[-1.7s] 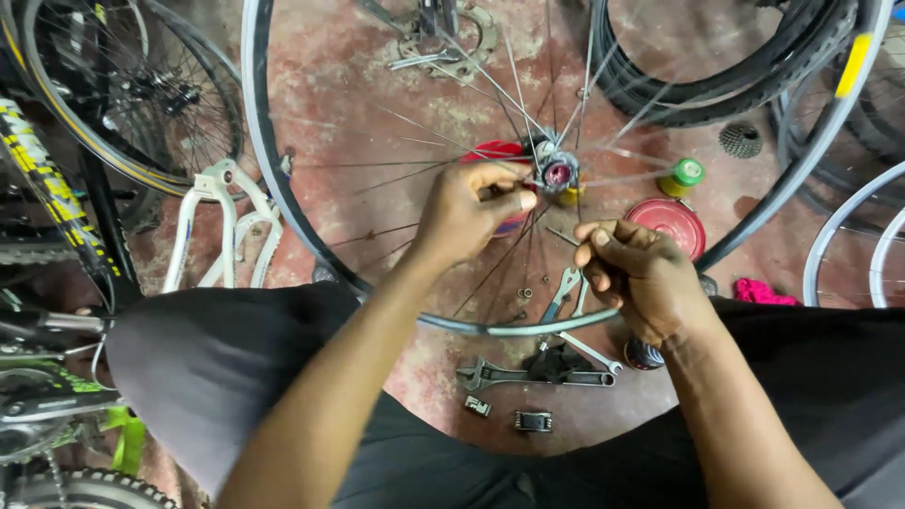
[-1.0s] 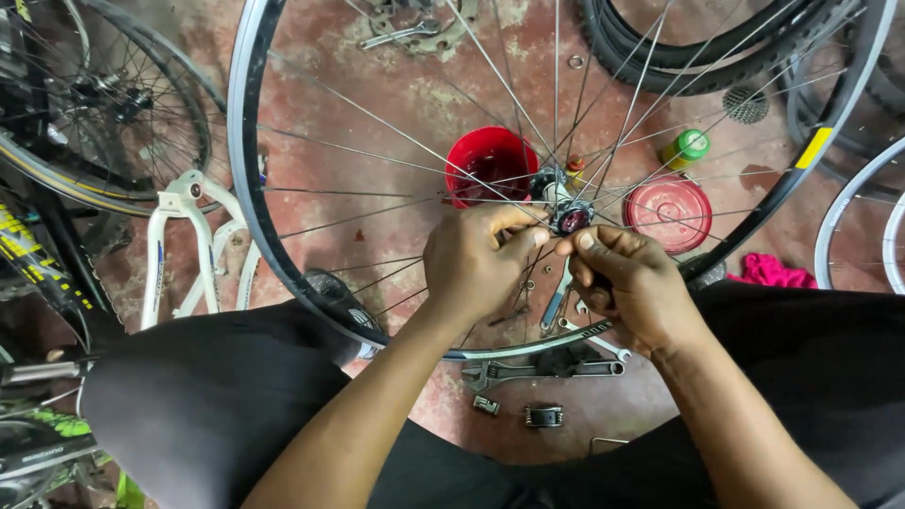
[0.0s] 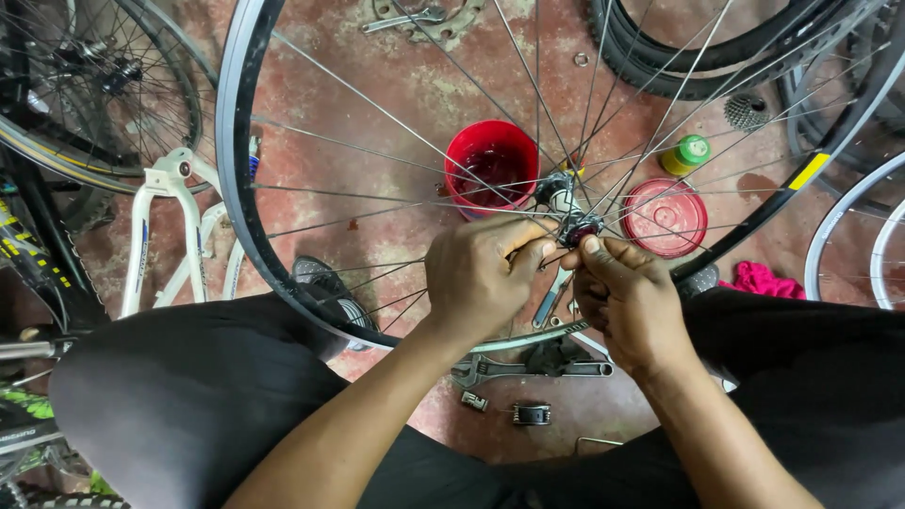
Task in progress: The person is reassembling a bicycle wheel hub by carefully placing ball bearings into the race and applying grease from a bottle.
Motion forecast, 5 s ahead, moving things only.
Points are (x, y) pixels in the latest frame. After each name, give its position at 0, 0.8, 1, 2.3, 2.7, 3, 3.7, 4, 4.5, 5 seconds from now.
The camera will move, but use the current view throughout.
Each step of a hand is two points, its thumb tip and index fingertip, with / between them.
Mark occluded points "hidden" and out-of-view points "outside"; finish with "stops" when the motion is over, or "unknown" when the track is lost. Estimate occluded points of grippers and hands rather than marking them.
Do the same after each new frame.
bicycle wheel with black and silver rim and yellow sticker: (564, 202) (570, 202) (569, 201) (553, 191) (567, 166) (554, 167) (515, 144) (532, 156) (559, 175) (564, 179)
left hand: (540, 242)/(551, 239) (544, 239)/(551, 235) (542, 242)/(552, 236) (521, 210)/(522, 218) (541, 211)/(524, 213) (520, 183)/(527, 180) (475, 168)/(493, 170) (491, 182)/(507, 184) (524, 207)/(537, 208) (531, 210)/(543, 213)
right hand: (592, 237)/(567, 263) (587, 239)/(568, 270) (589, 241)/(568, 274) (596, 226)/(580, 224) (607, 212)/(618, 228) (599, 217)/(586, 213) (581, 225)/(567, 215) (567, 233)/(554, 216) (579, 213)/(557, 226) (587, 204)/(566, 230)

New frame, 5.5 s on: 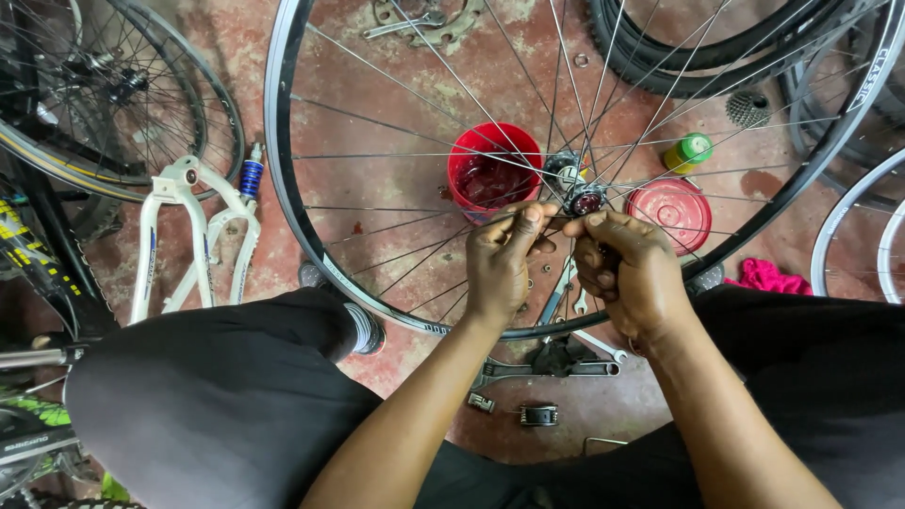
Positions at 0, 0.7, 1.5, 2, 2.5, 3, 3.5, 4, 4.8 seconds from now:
bicycle wheel with black and silver rim and yellow sticker: (571, 178) (571, 174) (574, 178) (549, 176) (568, 179) (551, 188) (510, 174) (467, 143) (408, 122)
left hand: (537, 207)/(553, 209) (539, 207)/(553, 207) (540, 204)/(556, 207) (525, 180)/(527, 188) (566, 210)/(517, 201) (535, 197)/(526, 204) (487, 188)/(490, 194) (439, 153)/(441, 163) (383, 143)/(388, 156)
right hand: (596, 216)/(574, 226) (592, 213)/(576, 238) (602, 220)/(587, 247) (603, 227)/(584, 191) (592, 220)/(600, 226) (581, 225)/(583, 224) (613, 227)/(593, 217) (629, 225)/(613, 226) (522, 200)/(532, 221)

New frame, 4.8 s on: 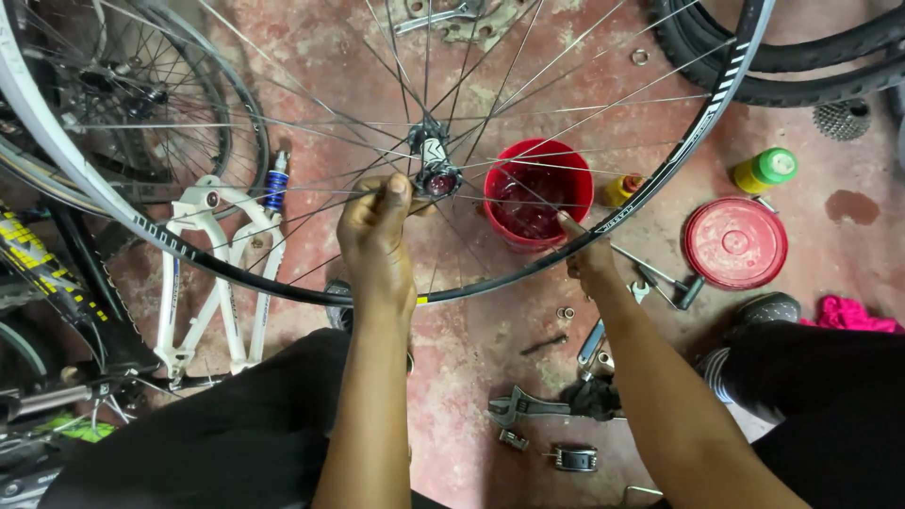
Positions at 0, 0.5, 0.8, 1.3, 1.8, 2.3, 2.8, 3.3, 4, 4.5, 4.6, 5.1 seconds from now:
bicycle wheel with black and silver rim and yellow sticker: (433, 153) (459, 141) (519, 141) (589, 171) (602, 176) (551, 186) (510, 196) (521, 213) (531, 211) (521, 214) (520, 215) (533, 224)
red plastic bucket with blue label: (537, 194) (589, 215) (697, 238) (868, 230) (891, 209) (850, 196) stops
left hand: (403, 179)/(409, 191) (419, 164)/(417, 172) (475, 158)/(472, 166) (547, 182)/(545, 192) (561, 184)/(561, 192) (519, 202)/(516, 199) (486, 207)/(484, 211) (487, 230)/(493, 230) (482, 240)/(511, 238) (474, 250)/(508, 250) (472, 254)/(506, 252) (485, 262)/(516, 257)
right hand: (564, 218)/(574, 242) (620, 238)/(613, 260) (739, 248)/(731, 284) (858, 251)/(838, 265) (889, 222)/(861, 238) outside (622, 242)/(610, 242) (579, 258)/(554, 256) (590, 266)/(574, 269) (559, 272)/(536, 275) (562, 271)/(540, 278) (570, 261)/(550, 282)

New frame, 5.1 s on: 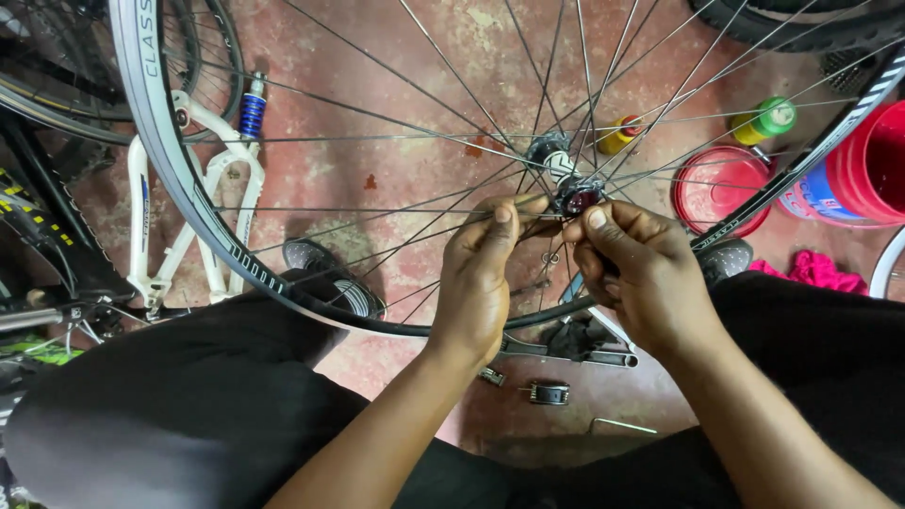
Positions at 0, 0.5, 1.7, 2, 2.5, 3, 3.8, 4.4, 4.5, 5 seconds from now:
bicycle wheel with black and silver rim and yellow sticker: (561, 168) (565, 169) (537, 161) (536, 161) (543, 165) (546, 172) (550, 174) (523, 170) (527, 170) (553, 162)
left hand: (507, 208)/(538, 205) (514, 208)/(549, 207) (490, 190)/(519, 191) (489, 190)/(520, 193) (501, 192)/(532, 195) (509, 199)/(542, 204) (508, 200)/(539, 206) (476, 182)/(505, 188) (481, 175)/(506, 189) (511, 186)/(507, 169)
right hand: (594, 212)/(571, 235) (590, 207)/(572, 238) (587, 229)/(558, 213) (590, 222)/(560, 218) (584, 218)/(562, 236) (584, 204)/(563, 230) (571, 209)/(555, 247) (614, 197)/(588, 182) (584, 209)/(561, 194) (586, 203)/(603, 216)

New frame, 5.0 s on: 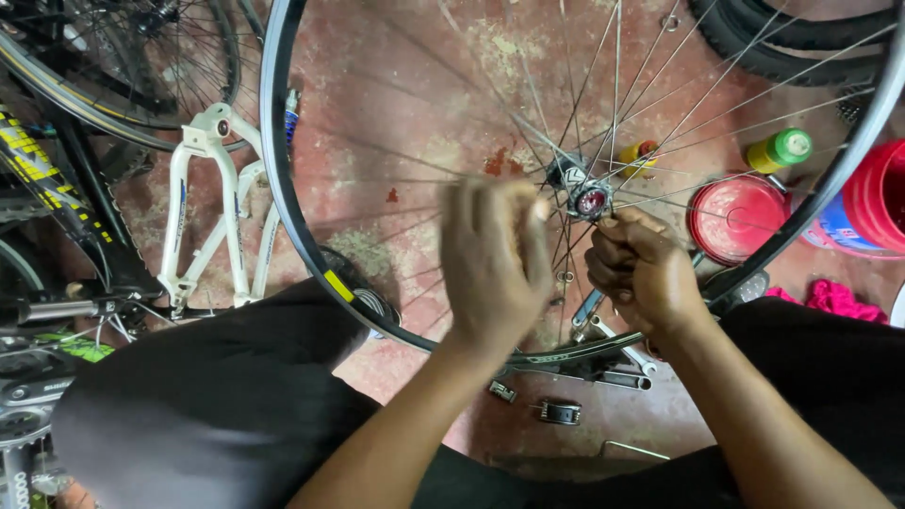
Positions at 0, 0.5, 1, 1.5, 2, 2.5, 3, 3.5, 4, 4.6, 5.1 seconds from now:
bicycle wheel with black and silver rim and yellow sticker: (577, 182) (582, 175) (550, 160) (567, 176) (572, 178) (571, 179) (575, 181) (580, 184) (583, 188) (564, 182) (567, 184)
left hand: (538, 203)/(535, 188) (544, 223)/(550, 226) (497, 199)/(510, 182) (509, 207)/(538, 204) (514, 206)/(542, 203) (513, 208)/(541, 203) (517, 208)/(548, 203) (526, 213)/(552, 206) (528, 211)/(550, 205) (514, 202)/(537, 200) (514, 206)/(536, 201)
right hand: (608, 222)/(624, 236) (616, 226)/(629, 240) (607, 226)/(595, 230) (592, 250)/(566, 226) (598, 235)/(561, 225) (584, 248)/(558, 229) (593, 230)/(572, 239) (597, 226)/(578, 238) (596, 232)/(585, 257) (593, 250)/(568, 238) (590, 250)/(564, 239)

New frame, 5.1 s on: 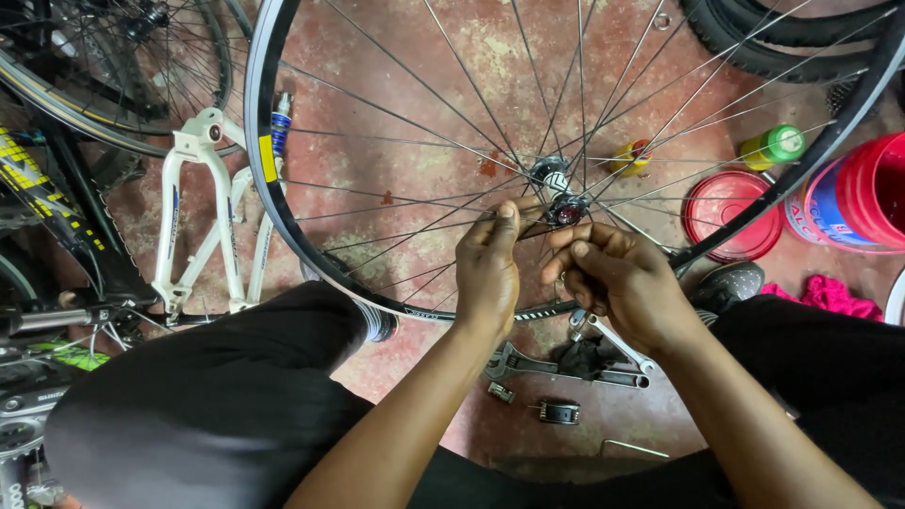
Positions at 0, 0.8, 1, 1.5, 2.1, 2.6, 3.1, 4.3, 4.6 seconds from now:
bicycle wheel with black and silver rim and yellow sticker: (557, 185) (561, 192) (562, 192) (543, 185) (572, 190) (546, 190) (536, 179) (547, 189) (553, 192)
left hand: (505, 208)/(527, 203) (512, 213)/(538, 210) (510, 212)/(534, 211) (488, 194)/(514, 196) (523, 211)/(519, 210) (517, 213)/(522, 210) (512, 213)/(533, 209) (516, 214)/(535, 215) (519, 216)/(541, 216)
right hand: (581, 251)/(555, 240) (576, 232)/(561, 251) (574, 231)/(563, 256) (600, 222)/(594, 203) (624, 212)/(635, 218) (613, 214)/(606, 207) (587, 246)/(575, 231) (582, 233)/(561, 237) (585, 225)/(564, 239)

